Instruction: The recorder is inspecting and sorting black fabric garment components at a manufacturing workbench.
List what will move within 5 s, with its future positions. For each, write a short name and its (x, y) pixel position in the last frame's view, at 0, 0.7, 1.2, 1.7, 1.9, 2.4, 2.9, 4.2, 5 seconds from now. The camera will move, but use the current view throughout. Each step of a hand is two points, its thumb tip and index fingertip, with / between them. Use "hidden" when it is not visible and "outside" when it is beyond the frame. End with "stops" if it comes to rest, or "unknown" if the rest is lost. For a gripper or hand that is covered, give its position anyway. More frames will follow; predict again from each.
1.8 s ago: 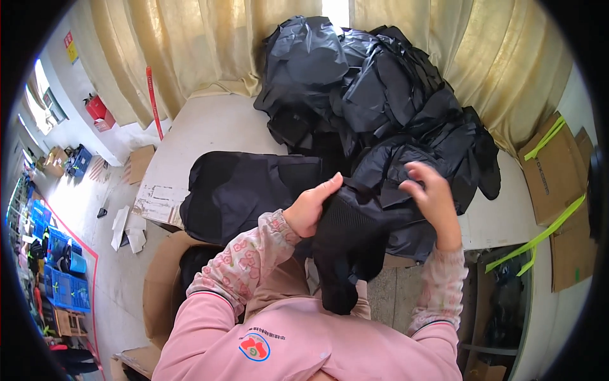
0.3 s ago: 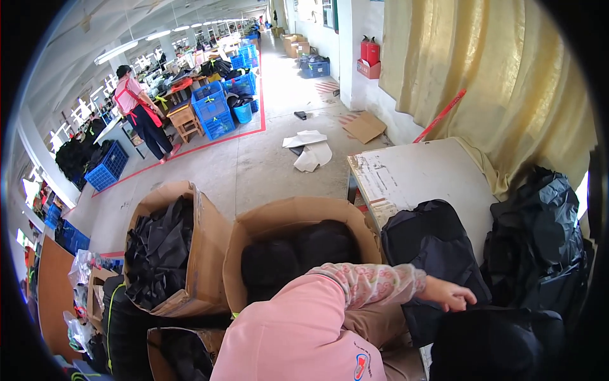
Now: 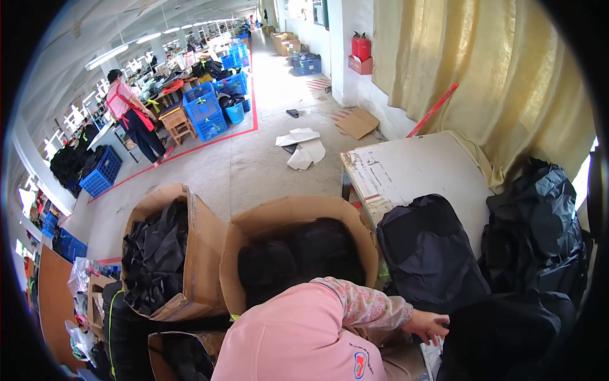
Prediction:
black fabric garment panel: hidden (456, 287) (496, 305) (477, 252) (483, 273) (427, 255) stops
black fabric garment panel: hidden hidden hidden hidden hidden (502, 348) (502, 348) (496, 380) (461, 366)
left hand: (448, 331)/(450, 331) (448, 289)/(459, 286) (443, 221)/(447, 230) (442, 289)/(444, 303) (429, 215)/(434, 230) (417, 199)/(418, 188) (397, 320)/(429, 312) (468, 351)/(459, 363) (487, 360)/(493, 356)

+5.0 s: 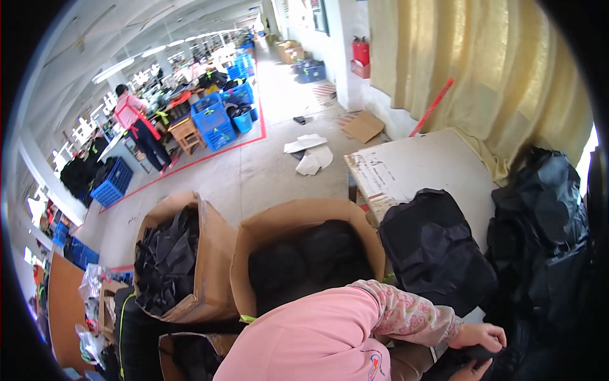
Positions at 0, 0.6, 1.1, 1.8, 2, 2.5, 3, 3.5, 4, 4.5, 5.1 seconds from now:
black fabric garment panel: (471, 360) (494, 335) (488, 340) (487, 359) (475, 356) (479, 356) (479, 344) (472, 348) (481, 348) (531, 313) (477, 303)
left hand: (496, 351)/(503, 347) (501, 327)/(501, 334) (499, 333)/(507, 325) (489, 372)/(511, 365) (494, 364)/(515, 355) (507, 359)/(518, 352) (520, 304)/(519, 308) (513, 294)/(508, 309) (500, 302)/(494, 300) (429, 335)/(449, 331) (482, 262)/(491, 281)
right hand: (481, 356)/(490, 352) (483, 349)/(494, 342) (511, 362)/(513, 357) (524, 352)/(525, 345) unknown

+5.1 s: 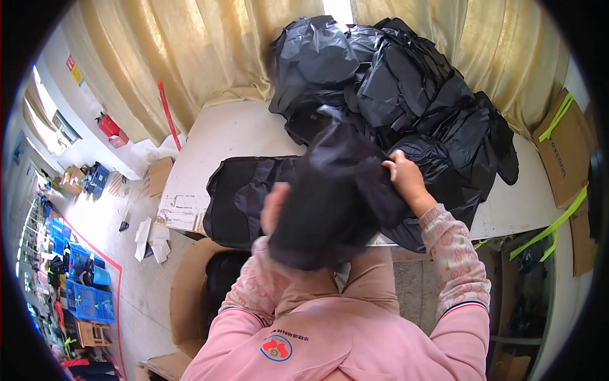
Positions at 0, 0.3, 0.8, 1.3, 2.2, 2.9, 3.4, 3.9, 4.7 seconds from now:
black fabric garment panel: (333, 195) (329, 193) (261, 187) (271, 203) (265, 199) stops
black fabric garment panel: (433, 167) (433, 167) (433, 167) (433, 167) (433, 167) (448, 186) (401, 200) (354, 242) (391, 231)
left hand: (273, 186)/(299, 185) (229, 181)/(240, 179) (186, 170)/(182, 166) (318, 264)/(331, 233) (324, 258)/(334, 224) (364, 247)/(374, 224) (393, 176)/(394, 152) (402, 207)/(394, 157) (369, 216)/(382, 198)
right hand: (388, 162)/(396, 161) (417, 151)/(414, 145) (333, 192)/(337, 167) (322, 187)/(333, 187) (404, 197)/(419, 190) (458, 187)/(459, 190) (407, 186)/(425, 144) (393, 209)/(388, 197) (417, 175)/(413, 166)

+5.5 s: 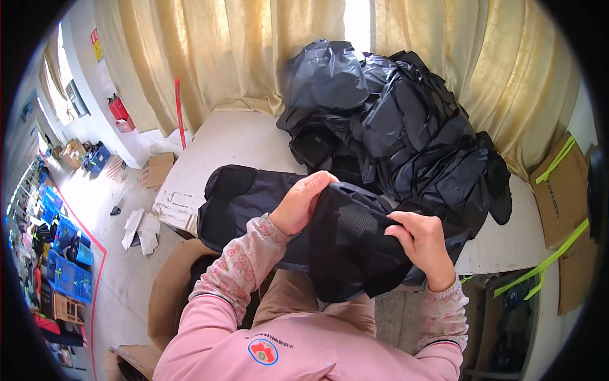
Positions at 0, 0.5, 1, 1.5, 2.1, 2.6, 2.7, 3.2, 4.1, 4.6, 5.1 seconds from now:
black fabric garment panel: (357, 238) (383, 220) (388, 187) (336, 228) (354, 200) (314, 207) (308, 193) (318, 171) (289, 157) (278, 213) (274, 216)
left hand: (329, 181)/(340, 185) (313, 204)/(325, 196) (348, 237)/(360, 232) (254, 186)/(276, 189) (259, 188)/(261, 187) (287, 156)/(276, 129) (281, 140)/(265, 121) (294, 132)/(279, 109) (204, 184)/(212, 179) (253, 210)/(245, 189) (311, 272)/(315, 242)
right hand: (389, 228)/(394, 216) (444, 187)/(447, 187) (475, 162)/(460, 156) (410, 208)/(413, 213) (423, 152)/(416, 129) (326, 173)/(322, 151) (360, 174)/(357, 160) (376, 167)/(387, 133) (334, 112)/(329, 81) (325, 235)/(335, 221) (324, 205)/(333, 204)

